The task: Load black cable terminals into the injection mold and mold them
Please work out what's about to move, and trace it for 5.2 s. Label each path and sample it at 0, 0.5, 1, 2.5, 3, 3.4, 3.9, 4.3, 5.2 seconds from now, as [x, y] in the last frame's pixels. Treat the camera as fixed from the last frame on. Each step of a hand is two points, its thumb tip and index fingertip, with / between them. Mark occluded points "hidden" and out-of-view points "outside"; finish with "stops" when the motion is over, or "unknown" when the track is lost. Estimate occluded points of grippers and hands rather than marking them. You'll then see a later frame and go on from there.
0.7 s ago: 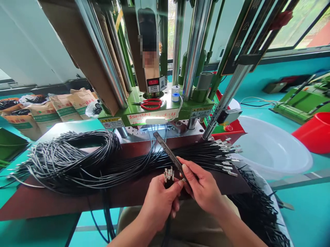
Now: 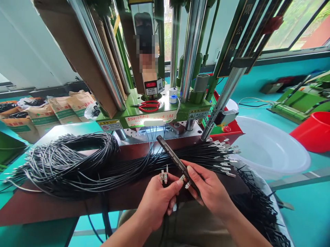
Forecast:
dark metal jig bar: [176, 161] [175, 162] [174, 163] [176, 169] [183, 171] [181, 173] [180, 174] [183, 173] [183, 176]
bunch of black cables with metal terminals: [168, 197] [167, 197] [167, 198] [167, 200] [166, 199] [172, 199] [172, 199] [176, 201] [177, 201]
left hand: [183, 178]/[180, 185] [183, 179]/[180, 188] [183, 179]/[180, 187] [180, 180]/[176, 188] [164, 176]/[164, 174] [179, 178]/[175, 182] [180, 177]/[175, 183] [171, 171]/[169, 174] [174, 175]/[171, 183]
right hand: [189, 168]/[180, 161] [186, 169]/[179, 162] [186, 172]/[178, 163] [186, 175]/[178, 167] [194, 175]/[184, 167] [192, 176]/[183, 169] [191, 178]/[181, 170] [195, 177]/[184, 170] [193, 179]/[183, 173]

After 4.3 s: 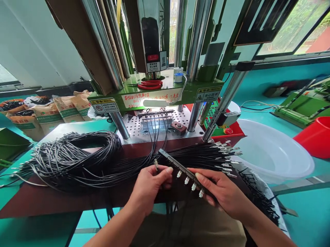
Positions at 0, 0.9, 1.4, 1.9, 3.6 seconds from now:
dark metal jig bar: [185, 172] [184, 174] [184, 175] [184, 175] [162, 184]
bunch of black cables with metal terminals: [178, 198] [178, 198] [179, 199] [179, 201] [167, 204]
left hand: [174, 169]/[171, 172] [176, 172]/[173, 180] [177, 173]/[173, 179] [166, 174]/[167, 180] [155, 137]/[152, 137]
right hand: [196, 175]/[186, 169] [195, 177]/[185, 171] [194, 178]/[184, 173] [194, 177]/[184, 174] [175, 188]/[177, 190]

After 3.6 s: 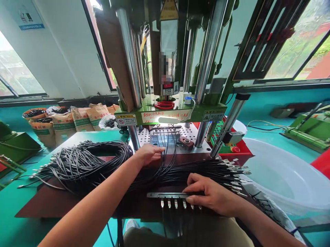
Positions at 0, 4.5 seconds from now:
dark metal jig bar: [165, 128] [163, 154]
bunch of black cables with metal terminals: [179, 216] [179, 205]
bunch of black cables with metal terminals: [166, 156] [108, 152]
left hand: [167, 149]/[164, 149] [112, 135]/[105, 141]
right hand: [188, 200]/[189, 203] [180, 149]/[178, 153]

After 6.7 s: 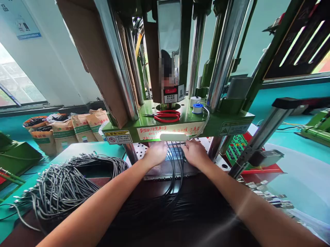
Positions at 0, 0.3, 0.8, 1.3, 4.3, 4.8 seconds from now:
right hand: [183, 144]/[183, 141] [181, 149]/[179, 145] [177, 147]/[175, 146] [174, 147]/[173, 147] unknown

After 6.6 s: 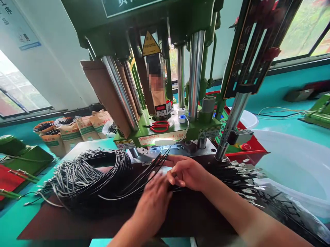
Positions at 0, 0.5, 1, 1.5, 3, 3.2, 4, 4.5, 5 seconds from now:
large bundle of straight black cables: [178, 187] [167, 185] [166, 184] [165, 184] [165, 184] [166, 184] [165, 179] [173, 177] [200, 180]
left hand: [171, 195]/[174, 181] [144, 182]/[147, 179] [143, 176]/[145, 177] [146, 174]/[144, 175] [145, 180]/[146, 180] [144, 179]/[145, 179] [142, 174]/[140, 179] [141, 175]/[141, 176] [154, 241]/[165, 211]
right hand: [174, 172]/[159, 163] [173, 173]/[172, 176] [172, 173]/[171, 176] [169, 174]/[168, 175] [173, 170]/[176, 174] [172, 170]/[173, 173] [178, 172]/[178, 164] [218, 162]/[212, 158] [226, 169]/[216, 171]

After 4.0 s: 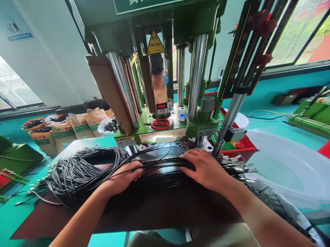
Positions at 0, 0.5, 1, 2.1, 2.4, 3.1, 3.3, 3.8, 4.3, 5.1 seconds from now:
dark metal jig bar: hidden hidden hidden [175, 158] [198, 164] [193, 180] [193, 179] [197, 181] [195, 181] [191, 182]
bunch of black cables with metal terminals: hidden hidden [185, 196] [182, 214] [181, 218] [189, 212] [191, 212] [190, 213] [185, 210] [187, 212]
large bundle of straight black cables: [166, 174] [173, 172] [199, 174] stops
left hand: [143, 170]/[142, 175] [143, 170]/[142, 172] [159, 229]/[167, 204] [190, 200]/[187, 202] [193, 202]/[190, 202] [207, 204]/[203, 211] [208, 204]/[203, 212] [203, 199]/[202, 202] [200, 196]/[194, 199] [205, 199]/[198, 207]
right hand: [179, 168]/[178, 161] [215, 158]/[210, 155] [223, 164]/[213, 166] [181, 159]/[179, 157] [213, 175]/[203, 165] [205, 185]/[195, 178] [204, 186]/[194, 178] [208, 188]/[198, 178] [209, 188]/[197, 180] [204, 191]/[194, 182]

